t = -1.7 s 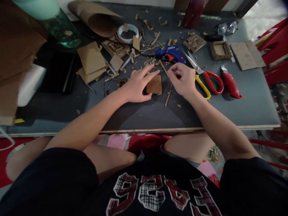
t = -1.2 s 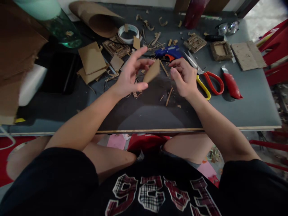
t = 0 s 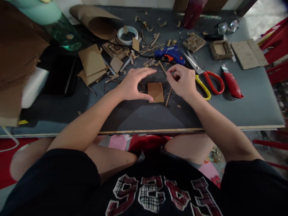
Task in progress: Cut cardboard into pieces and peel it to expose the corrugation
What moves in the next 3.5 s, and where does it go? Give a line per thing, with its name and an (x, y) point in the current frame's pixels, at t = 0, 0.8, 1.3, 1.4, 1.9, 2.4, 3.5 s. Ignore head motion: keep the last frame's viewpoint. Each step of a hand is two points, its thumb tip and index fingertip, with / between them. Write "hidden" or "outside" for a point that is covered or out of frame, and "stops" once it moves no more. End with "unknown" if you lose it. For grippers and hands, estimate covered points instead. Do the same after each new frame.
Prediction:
left hand: (154, 104)/(159, 74) (145, 78)/(143, 69) (112, 77)/(114, 74) (112, 77)/(115, 75) (106, 42)/(107, 36) (121, 66)/(121, 66) (134, 43)/(128, 43)
right hand: (165, 75)/(166, 76) (155, 95)/(153, 81) (156, 92)/(157, 58) (155, 94)/(155, 61) (159, 86)/(174, 46) (161, 83)/(162, 61) (162, 82)/(159, 70)

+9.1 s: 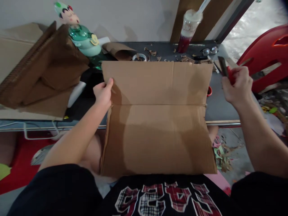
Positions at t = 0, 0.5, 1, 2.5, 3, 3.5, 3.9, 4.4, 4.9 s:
large creased cardboard sheet: (158, 118) (169, 123) (169, 122) (171, 119) (164, 119) (154, 124) (153, 122) (152, 122) (152, 120)
red utility knife: (228, 72) (163, 106) (150, 105) (212, 102) (193, 102) (172, 106) (171, 103) (172, 104) (184, 104)
left hand: (112, 77)/(111, 86) (127, 83)/(125, 88) (132, 85)/(126, 90) (133, 85)/(127, 87) (130, 84)/(120, 83) (117, 85)/(108, 90) (117, 86)/(108, 88) (118, 87)/(109, 88) (116, 88)/(106, 87)
right hand: (223, 79)/(228, 70) (164, 107)/(162, 105) (157, 106)/(154, 105) (212, 105)/(207, 103) (194, 103)/(187, 101) (173, 107)/(168, 105) (171, 105)/(166, 105) (175, 105)/(171, 104) (185, 105)/(179, 105)

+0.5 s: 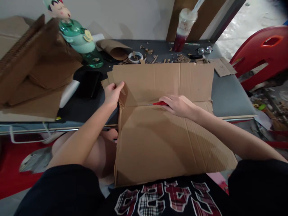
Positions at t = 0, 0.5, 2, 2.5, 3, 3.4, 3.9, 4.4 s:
large creased cardboard sheet: (166, 122) (167, 121) (168, 118) (161, 118) (151, 124) (151, 122) (150, 121) (149, 119)
red utility knife: (161, 104) (148, 104) (207, 100) (189, 100) (169, 105) (169, 101) (169, 102) (181, 102)
left hand: (124, 83)/(121, 88) (129, 84)/(122, 89) (129, 84)/(123, 87) (127, 83)/(116, 82) (113, 85)/(103, 90) (113, 85)/(103, 88) (114, 87)/(104, 88) (112, 88)/(101, 87)
right hand: (161, 106)/(159, 104) (154, 106)/(152, 104) (207, 103)/(202, 101) (190, 101)/(183, 100) (170, 106)/(165, 104) (169, 104)/(163, 104) (172, 104)/(168, 103) (182, 104)/(176, 103)

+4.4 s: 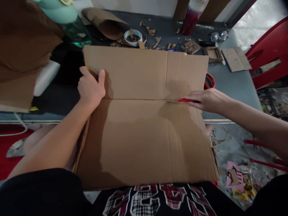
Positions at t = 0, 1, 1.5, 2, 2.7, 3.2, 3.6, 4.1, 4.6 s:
large creased cardboard sheet: (146, 115) (145, 114) (144, 106) (129, 80) (164, 78) (185, 96) (170, 98) (165, 101) (165, 77)
red utility knife: (185, 100) (224, 103) (236, 101) (253, 114) stops
left hand: (103, 75)/(88, 73) (102, 74)/(88, 72) (91, 68)/(78, 63) (49, 61)/(50, 61) (68, 124)/(69, 108) (88, 95)/(83, 81) (106, 80)/(105, 85) (101, 73)/(113, 82) (92, 117)/(87, 118)
right hand: (185, 102)/(178, 100) (223, 103)/(214, 101) (228, 108)/(231, 96) (211, 128)/(219, 115) (228, 110)/(227, 108) (252, 100)/(246, 102) unknown

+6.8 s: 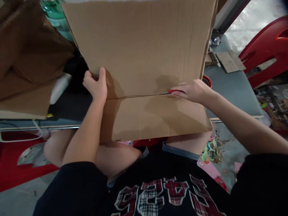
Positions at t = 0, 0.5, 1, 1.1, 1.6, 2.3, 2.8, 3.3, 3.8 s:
large creased cardboard sheet: (146, 67) (148, 67) (145, 72) (145, 72) (147, 69) (128, 53) (160, 42) (174, 54) (158, 50)
red utility knife: (173, 92) (169, 93) (190, 92) (194, 91) (219, 90) (231, 103) stops
left hand: (103, 67)/(99, 79) (105, 66)/(98, 71) (105, 66)/(97, 69) (103, 65)/(97, 68) (102, 67)/(96, 69) (84, 69)/(84, 69) (116, 97)/(122, 100) (83, 67)/(82, 67) (98, 66)/(90, 58)
right hand: (172, 93)/(170, 93) (170, 95)/(167, 91) (191, 94)/(188, 90) (196, 93)/(193, 89) (222, 93)/(217, 87) (198, 108)/(209, 95) (217, 76)/(204, 62) (250, 33)/(225, 32) (227, 40)/(218, 42)

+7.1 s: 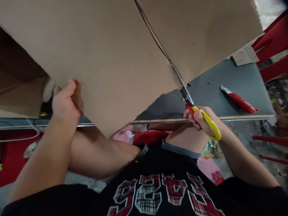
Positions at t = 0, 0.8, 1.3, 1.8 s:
large creased cardboard sheet: (126, 51) (124, 57) (118, 62) (110, 53)
left hand: (79, 86)/(67, 80) (81, 87)/(75, 81) (86, 89)/(76, 85) (80, 87)/(71, 81)
right hand: (193, 112)/(187, 121) (191, 108)/(192, 123) (200, 106)/(183, 117) (185, 106)/(190, 120)

